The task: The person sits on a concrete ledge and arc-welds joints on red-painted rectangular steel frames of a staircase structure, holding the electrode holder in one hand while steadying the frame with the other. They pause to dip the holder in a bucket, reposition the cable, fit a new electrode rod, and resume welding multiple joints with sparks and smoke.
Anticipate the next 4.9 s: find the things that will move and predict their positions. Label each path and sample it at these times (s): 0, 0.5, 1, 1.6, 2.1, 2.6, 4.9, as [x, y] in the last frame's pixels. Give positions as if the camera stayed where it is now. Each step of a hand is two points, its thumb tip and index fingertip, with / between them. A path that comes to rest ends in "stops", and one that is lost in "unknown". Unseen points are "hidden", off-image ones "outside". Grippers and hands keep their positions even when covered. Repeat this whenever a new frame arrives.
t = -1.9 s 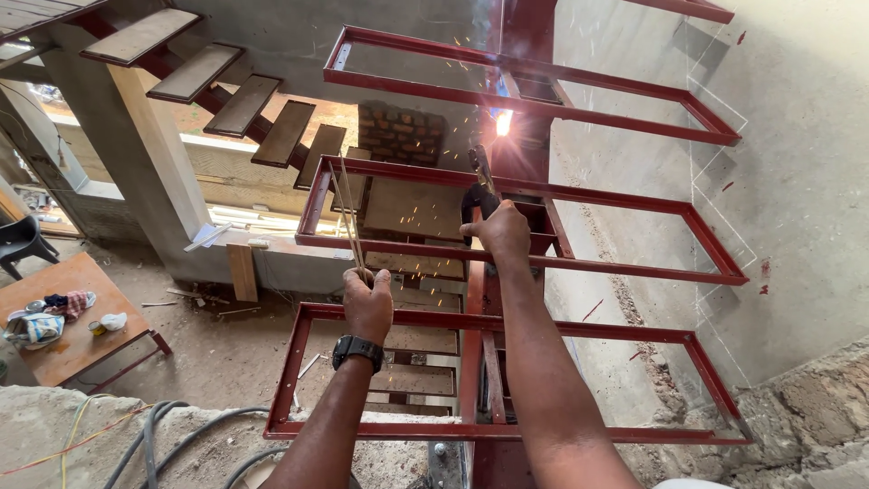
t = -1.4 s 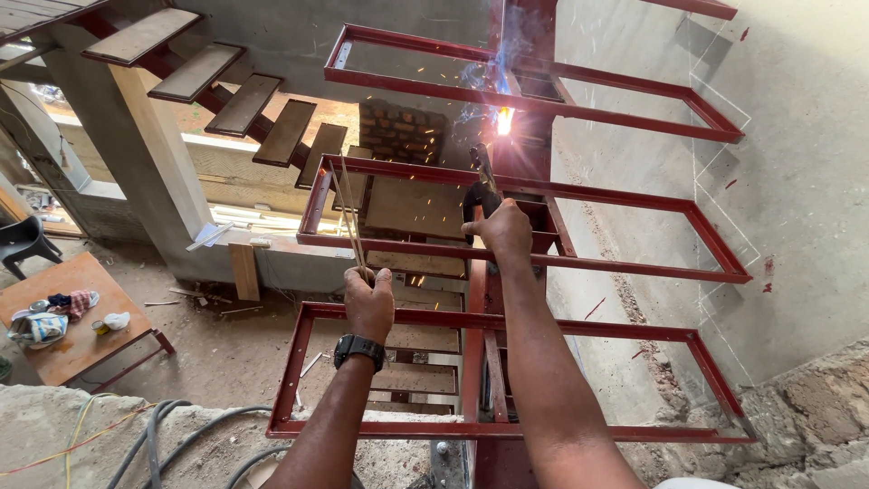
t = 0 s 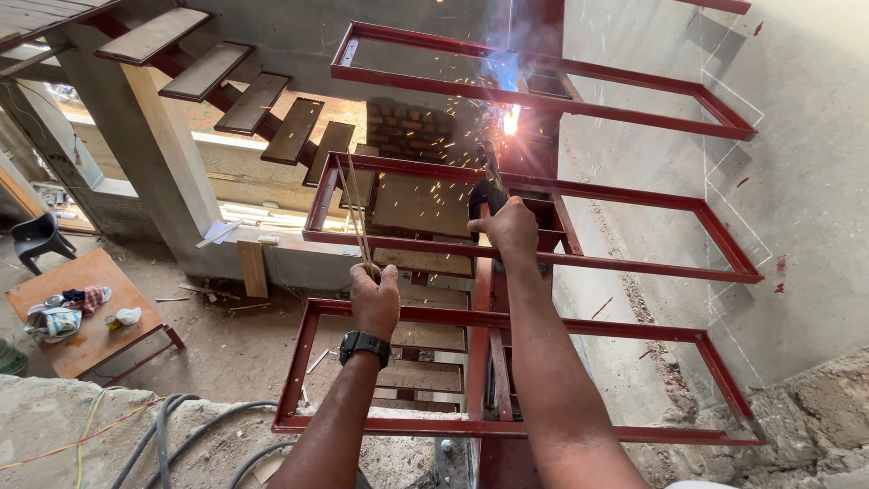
black electrode holder with cable: [493, 183] [493, 183] [492, 184] [491, 183] [491, 184] [492, 183] [699, 17]
bunch of spare welding rods: [360, 227] [360, 227] [359, 227] [358, 227] [359, 227] [357, 227] [439, 235]
left hand: [389, 265]/[378, 271] [388, 266]/[378, 271] [387, 266]/[377, 271] [385, 266]/[377, 271] [385, 266]/[375, 272] [383, 267]/[376, 271] [450, 233]/[429, 247]
right hand: [467, 228]/[503, 216] [467, 228]/[502, 217] [466, 227]/[503, 215] [467, 225]/[504, 213] [469, 226]/[504, 213] [468, 223]/[502, 216] [699, 19]/[698, 11]

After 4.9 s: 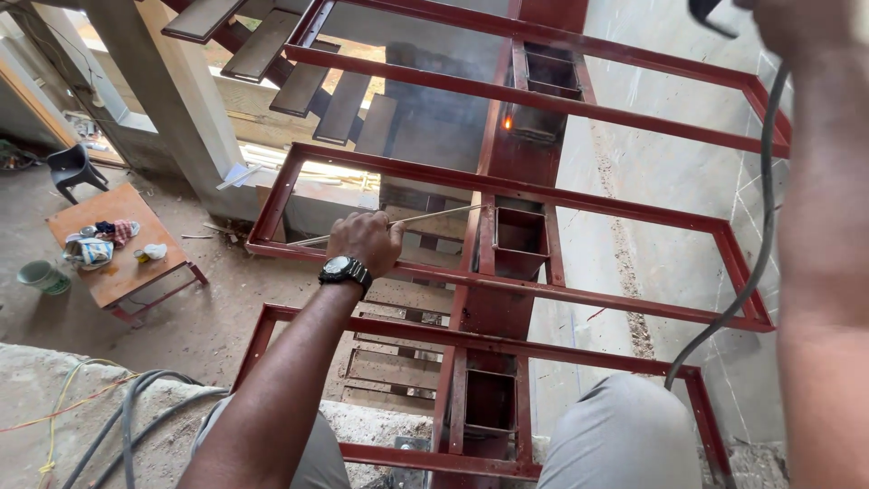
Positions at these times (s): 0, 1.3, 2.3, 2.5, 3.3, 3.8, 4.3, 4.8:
black electrode holder with cable: [720, 7] [629, 47] [609, 38] [611, 34] [603, 36] stops
bunch of spare welding rods: [394, 223] [382, 246] [378, 244] [378, 240] stops
left hand: [403, 223]/[384, 233] [393, 248]/[369, 244] [390, 247]/[364, 248] [389, 243]/[364, 243] [398, 234]/[368, 228] [396, 234]/[366, 231] [399, 234]/[369, 231] [402, 237]/[370, 235]
right hand: [719, 10]/outside [593, 75]/[648, 39] [584, 80]/[635, 41] [578, 77]/[632, 37] stops

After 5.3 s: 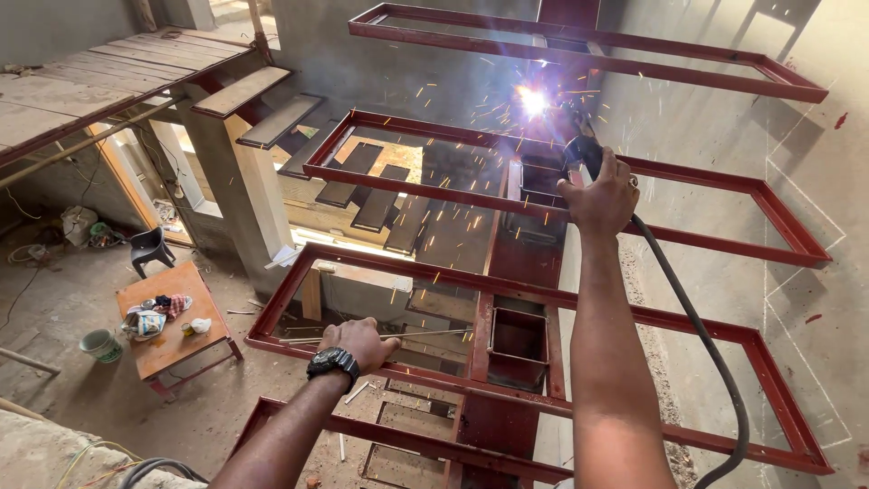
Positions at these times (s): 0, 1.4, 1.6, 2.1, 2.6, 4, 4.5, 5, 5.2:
bunch of spare welding rods: [380, 336] [387, 351] [393, 360] [392, 361] [390, 360] [392, 365] stops
left hand: [399, 341]/[370, 336] [399, 356]/[372, 352] [398, 360]/[381, 363] [389, 369]/[380, 369] [390, 367]/[377, 365] stops

